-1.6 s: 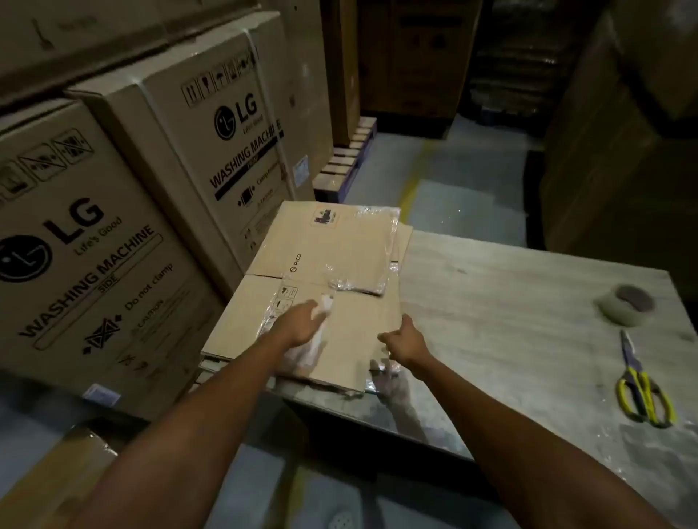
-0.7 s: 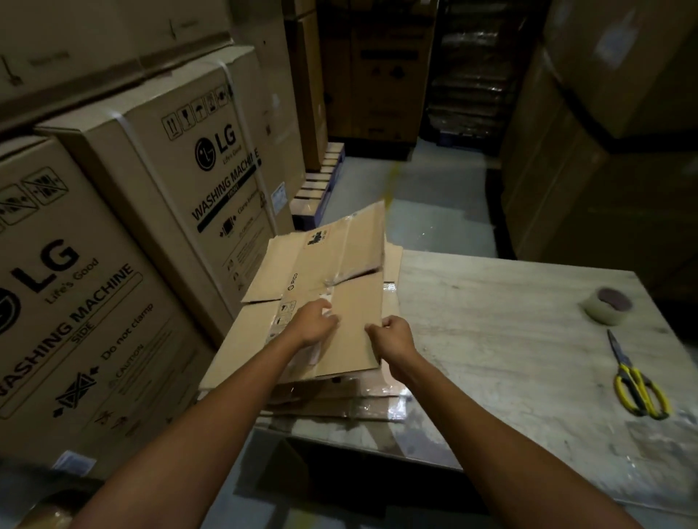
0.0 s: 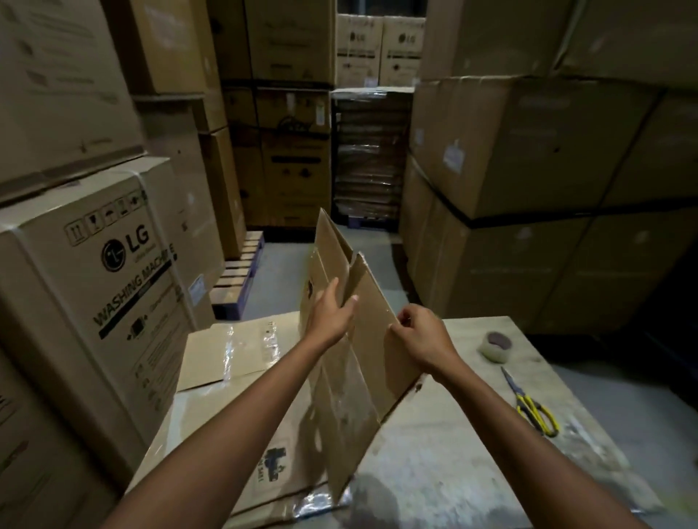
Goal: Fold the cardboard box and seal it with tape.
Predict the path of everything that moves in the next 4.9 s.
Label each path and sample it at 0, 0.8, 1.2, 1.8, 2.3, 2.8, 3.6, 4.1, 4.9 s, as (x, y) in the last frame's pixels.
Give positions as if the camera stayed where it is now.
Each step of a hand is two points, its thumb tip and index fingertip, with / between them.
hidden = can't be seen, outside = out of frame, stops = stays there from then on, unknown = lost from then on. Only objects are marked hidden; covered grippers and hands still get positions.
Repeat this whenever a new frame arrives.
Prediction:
small brown cardboard box: (351, 354) (411, 369) (413, 356) (451, 333) (464, 334) (431, 349) (432, 349) (430, 352) (437, 351)
left hand: (354, 294)/(334, 278) (374, 296)/(370, 295) (345, 293)/(340, 292) (386, 311)/(394, 286) (439, 299)/(431, 309) (403, 328)/(395, 324) (419, 285)/(409, 279) (416, 317)/(408, 310) (438, 313)/(431, 298)
right hand: (390, 320)/(394, 326) (439, 327)/(447, 352) (492, 301)/(496, 314) (512, 282)/(511, 287) (465, 309)/(479, 312) (434, 320)/(441, 329) (443, 327)/(453, 296) (438, 331)/(441, 314) (453, 314)/(450, 297)

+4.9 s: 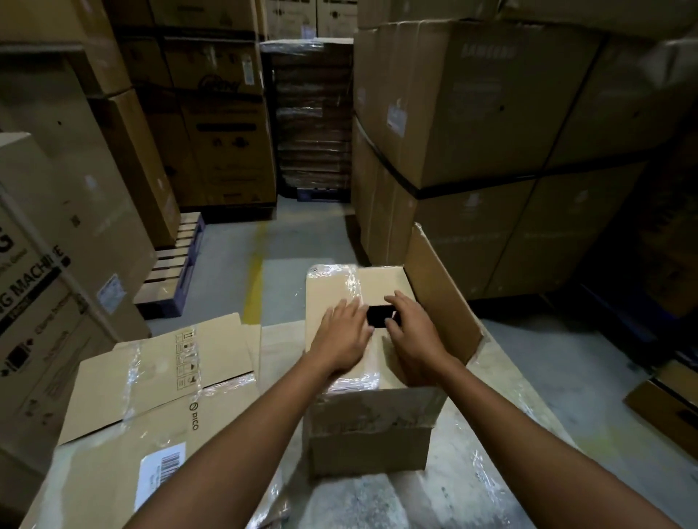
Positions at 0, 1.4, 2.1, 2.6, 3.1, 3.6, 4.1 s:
small brown cardboard box: (373, 365) (344, 358) (347, 367) (339, 370) (336, 363) (342, 360) (342, 363)
roll of clear tape: (448, 333) (448, 333) (448, 333) (448, 333) (445, 331) (418, 309) (371, 285)
left hand: (371, 320)/(364, 299) (335, 320)/(323, 301) (347, 331)/(331, 308) (364, 320)/(354, 309) (370, 301)/(355, 287) (361, 294)/(345, 275) (343, 320)/(301, 293)
right hand: (388, 320)/(386, 298) (346, 332)/(353, 313) (352, 335)/(368, 314) (412, 335)/(413, 323) (443, 346)/(446, 325) (420, 312)/(418, 313) (373, 305)/(371, 302)

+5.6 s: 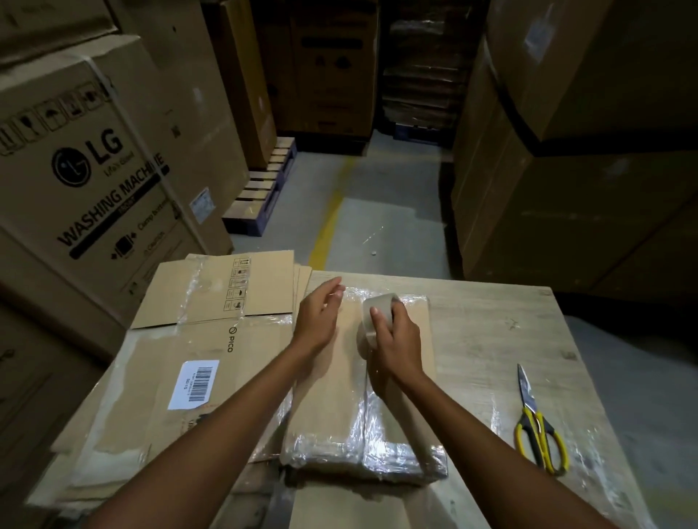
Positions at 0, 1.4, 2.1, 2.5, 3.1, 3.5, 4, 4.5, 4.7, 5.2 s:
small brown cardboard box: (365, 393) (361, 394) (361, 394) (362, 391) (361, 385) (369, 362) (382, 368) (379, 364) stops
roll of clear tape: (381, 317) (363, 305) (371, 290) (369, 284) (365, 280) (361, 264) (359, 295) (363, 300) (363, 321) (360, 327)
left hand: (339, 292)/(339, 279) (367, 285)/(370, 286) (371, 276)/(371, 275) (361, 296)/(364, 296) (351, 291)/(360, 296) (350, 271)/(362, 270) (351, 279)/(367, 271) (353, 293)/(376, 274) (353, 294)/(377, 274) (354, 302)/(376, 277)
right hand: (375, 308)/(378, 309) (349, 330)/(379, 308) (351, 316)/(387, 296) (352, 313)/(384, 295) (352, 310)/(389, 287) (353, 292)/(384, 269) (357, 316)/(392, 298) (360, 328)/(392, 311) (366, 340)/(393, 332) (364, 353)/(396, 336)

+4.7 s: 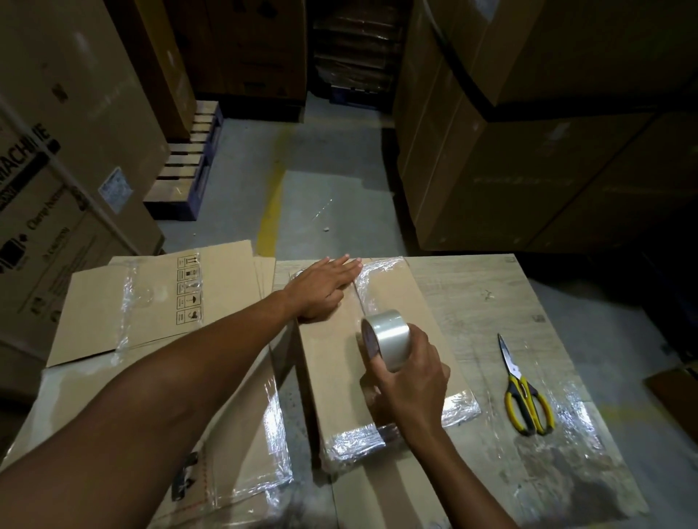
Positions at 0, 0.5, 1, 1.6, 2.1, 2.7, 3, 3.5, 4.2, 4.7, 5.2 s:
small brown cardboard box: (376, 360) (374, 362) (371, 358) (376, 367) (379, 367) (380, 372) (384, 380) (379, 379) (371, 371) (362, 359) (373, 358)
roll of clear tape: (386, 338) (388, 340) (402, 386) (426, 445) (429, 486) (423, 480) (421, 491) (395, 479) stops
left hand: (339, 290)/(361, 264) (341, 298)/(361, 267) (342, 288)/(360, 265) (355, 278)/(359, 266) (359, 289)/(363, 270) (376, 309)/(361, 274) (396, 341)/(371, 303) (411, 374)/(377, 330) (403, 393)/(380, 347) (451, 365)/(433, 339) (440, 354)/(430, 337)
right hand: (370, 345)/(398, 332) (369, 360)/(402, 336) (379, 397)/(419, 372) (405, 433)/(431, 419) (414, 476)/(445, 450) (409, 469)/(433, 444) (434, 447)/(440, 465) (414, 435)/(419, 450) (397, 430)/(399, 430) (462, 404)/(455, 399) (531, 413)/(534, 418)

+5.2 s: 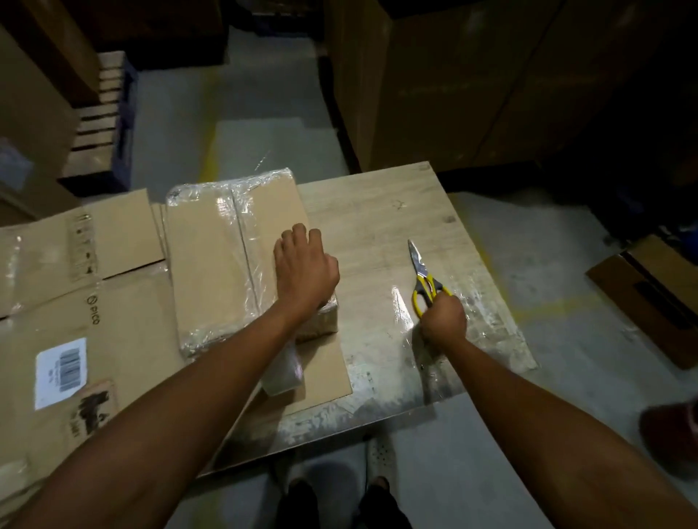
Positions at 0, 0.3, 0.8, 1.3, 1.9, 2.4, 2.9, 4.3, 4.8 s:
roll of clear tape: (281, 371) (281, 371) (281, 371) (281, 371) (258, 374) (259, 364) (259, 377) (256, 384) (258, 387)
yellow-handled scissors: (425, 284) (421, 284) (265, 290) (255, 281) (254, 284) (253, 289) (253, 288) (317, 339) (316, 332)
left hand: (321, 259)/(313, 246) (307, 257)/(303, 237) (265, 308)/(260, 295) (251, 302)/(250, 280) (249, 318)/(235, 317) (255, 337)/(267, 353) (253, 335)/(245, 355) (247, 358)/(245, 343) (242, 349)/(249, 351)
right hand: (427, 302)/(434, 307) (414, 305)/(427, 306) (280, 311)/(299, 304) (267, 300)/(282, 282) (268, 305)/(282, 285) (270, 308)/(280, 291) (268, 306)/(282, 290) (317, 351)/(342, 348) (320, 334)/(331, 345)

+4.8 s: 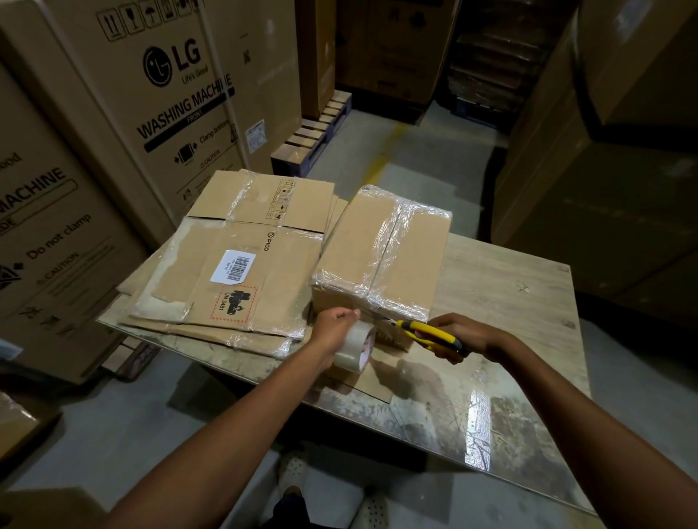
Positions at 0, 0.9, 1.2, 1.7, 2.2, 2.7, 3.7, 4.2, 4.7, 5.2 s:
roll of clear tape: (354, 346) (354, 345) (354, 344) (346, 353) (319, 319) (372, 236) (403, 251) (365, 225) (360, 235) (361, 237)
yellow-handled scissors: (419, 332) (415, 325) (415, 325) (416, 334) (411, 308) (430, 297) (492, 357) stops
left hand: (359, 313)/(361, 318) (360, 314)/(360, 318) (360, 314)/(360, 318) (357, 323)/(357, 328) (330, 286)/(335, 294) (401, 244)/(404, 234) (426, 267)/(431, 258) (384, 233)/(387, 229) (370, 249)/(376, 243) (368, 252)/(375, 244)
right hand: (423, 333)/(427, 347) (430, 329)/(427, 341) (432, 333)/(431, 342) (427, 338)/(426, 345) (420, 319)/(414, 323) (428, 297)/(413, 308) (488, 364)/(488, 373) (397, 268)/(404, 272) (360, 288)/(386, 278) (358, 290)/(384, 279)

